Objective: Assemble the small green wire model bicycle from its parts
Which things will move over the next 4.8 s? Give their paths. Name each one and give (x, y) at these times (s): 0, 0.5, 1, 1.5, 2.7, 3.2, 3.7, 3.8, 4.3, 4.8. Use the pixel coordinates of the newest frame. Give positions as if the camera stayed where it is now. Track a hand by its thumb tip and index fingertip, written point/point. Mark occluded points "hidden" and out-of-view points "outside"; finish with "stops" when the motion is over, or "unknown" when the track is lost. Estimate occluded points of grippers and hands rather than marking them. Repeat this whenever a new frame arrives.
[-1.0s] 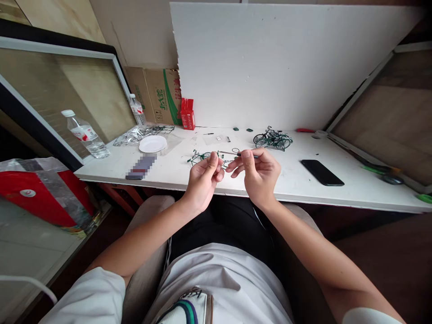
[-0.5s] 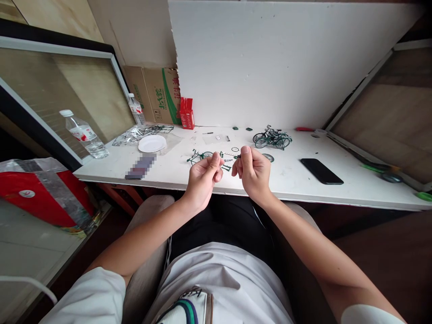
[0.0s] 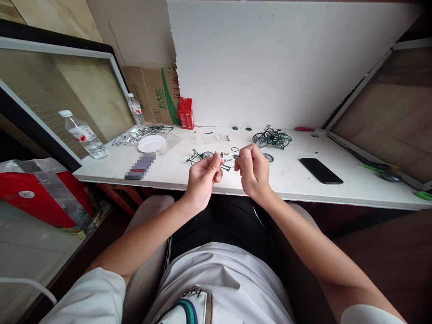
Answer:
small thin screwdriver: (236, 156) (235, 154) (235, 155) (235, 154) (234, 155) (241, 168) hidden hidden hidden hidden
small green crank piece: (221, 155) (218, 152) (220, 153) (218, 152) (216, 154) (217, 164) (218, 166) (220, 167) (223, 164) (223, 162)
left hand: (220, 153)/(222, 165) (216, 151)/(220, 162) (219, 152)/(222, 163) (217, 151)/(220, 162) (214, 151)/(218, 161) (214, 154)/(215, 162) (219, 159)/(218, 162) (220, 159)/(219, 162) (203, 150)/(205, 155) (193, 158)/(189, 165)
right hand: (244, 151)/(241, 162) (238, 157)/(239, 160) (241, 151)/(241, 165) (236, 157)/(241, 158) (235, 151)/(236, 165) (236, 170)/(236, 171) (225, 166)/(220, 169) (222, 168)/(219, 170) (224, 161)/(224, 167) (225, 160)/(227, 167)

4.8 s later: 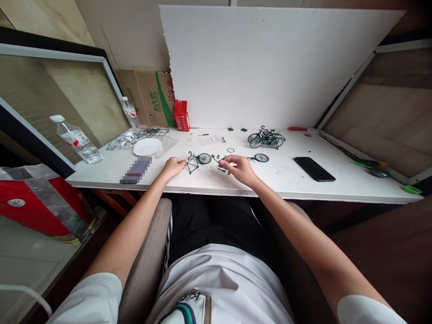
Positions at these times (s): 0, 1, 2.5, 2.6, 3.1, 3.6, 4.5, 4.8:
green model bicycle frame with front wheel: (196, 161) (215, 140) (221, 140) (221, 140) (221, 140) (217, 139) (206, 147) (208, 148)
left hand: (189, 160)/(186, 168) (206, 150)/(209, 151) (219, 160)/(217, 152) (219, 160)/(217, 151) (219, 160)/(217, 152) (215, 157)/(213, 151) (204, 158)/(202, 157) (204, 158)/(203, 157)
right hand: (220, 161)/(223, 168) (218, 161)/(220, 164) (222, 160)/(222, 161) (222, 160)/(222, 161) (221, 159)/(221, 161) (217, 162)/(220, 165) (240, 170)/(240, 168) (243, 171)/(240, 174)

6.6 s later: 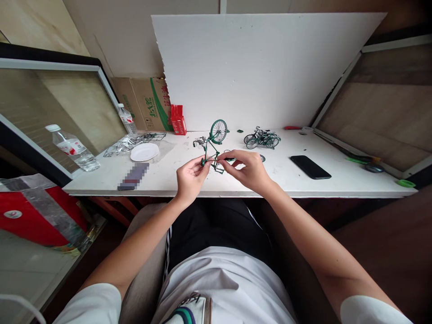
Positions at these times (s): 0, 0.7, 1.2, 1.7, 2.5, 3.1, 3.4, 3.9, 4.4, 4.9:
small thin screwdriver: (225, 159) (224, 160) (222, 162) (223, 162) (221, 164) (219, 164) stops
right hand: (222, 162)/(216, 161) (221, 161)/(216, 161) (219, 164)/(214, 161) (218, 163)/(216, 162) (215, 166)/(222, 165) (217, 162)/(225, 169) (217, 167)/(221, 168) stops

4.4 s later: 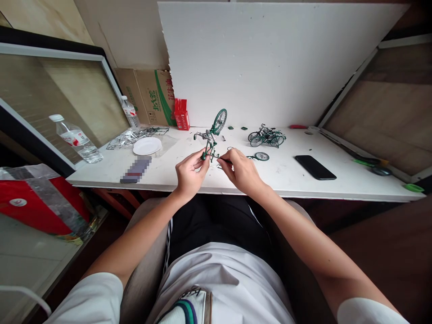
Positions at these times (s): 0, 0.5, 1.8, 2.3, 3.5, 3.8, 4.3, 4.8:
green model bicycle frame with front wheel: (212, 137) (212, 138) (214, 137) (212, 137) (218, 140) (213, 144) (208, 151) (195, 151)
small thin screwdriver: (223, 159) (222, 161) (218, 160) (220, 161) (232, 158) (231, 159) (231, 160) (235, 160)
left hand: (211, 159)/(208, 148) (211, 160)/(208, 149) (213, 163)/(207, 148) (209, 163)/(208, 148) (214, 156)/(211, 154) (214, 156)/(207, 159) (222, 164)/(207, 164) (208, 160)/(200, 156)
right hand: (219, 161)/(223, 163) (218, 160)/(223, 166) (218, 164)/(225, 169) (219, 160)/(222, 166) (219, 159)/(223, 161) (220, 158)/(222, 161) (219, 160)/(221, 163) (238, 158)/(237, 160)

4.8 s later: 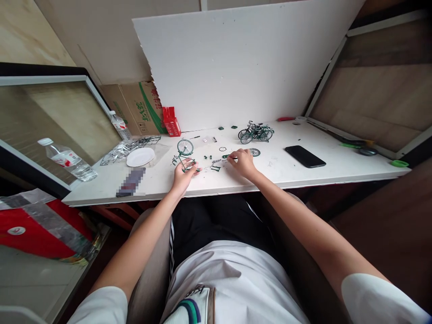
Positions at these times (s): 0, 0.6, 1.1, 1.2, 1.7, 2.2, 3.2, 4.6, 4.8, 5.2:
green model bicycle frame with front wheel: (186, 157) (188, 157) (192, 155) (193, 154) (198, 153) (196, 153) stops
left hand: (199, 163)/(192, 160) (199, 165)/(196, 161) (203, 164)/(201, 161) (205, 164)/(203, 160) (213, 165)/(211, 162) (213, 164)/(209, 160) (209, 164)/(203, 163) (214, 170)/(206, 159) (215, 170)/(206, 159) (209, 166)/(205, 160)
right hand: (229, 157)/(229, 160) (230, 165)/(226, 166) (227, 166)/(227, 169) (226, 166)/(228, 169) (227, 166)/(229, 166) (214, 156)/(213, 160) (207, 162)/(207, 166) stops

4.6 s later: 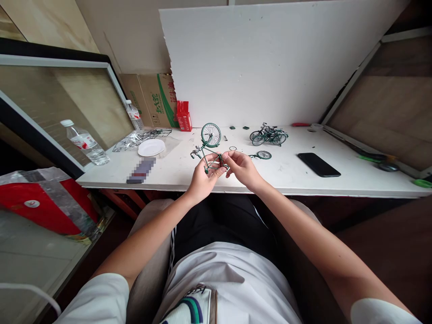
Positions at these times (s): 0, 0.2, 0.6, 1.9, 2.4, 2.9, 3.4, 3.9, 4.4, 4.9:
green model bicycle frame with front wheel: (208, 148) (208, 149) (209, 149) (209, 151) (209, 152) (210, 155) (212, 160) (213, 162) (213, 162) (217, 162)
left hand: (228, 167)/(219, 156) (228, 167)/(219, 155) (222, 163)/(218, 157) (222, 163)/(219, 160) (224, 163)/(219, 161) (224, 164)/(221, 162) (225, 169)/(224, 169) stops
right hand: (223, 155)/(221, 160) (222, 154)/(221, 161) (221, 155)/(219, 162) (221, 160)/(220, 165) (222, 161)/(221, 167) (221, 162)/(222, 168) (222, 167)/(224, 172) (222, 167)/(224, 173) (230, 159)/(230, 167) (252, 167)/(252, 167)

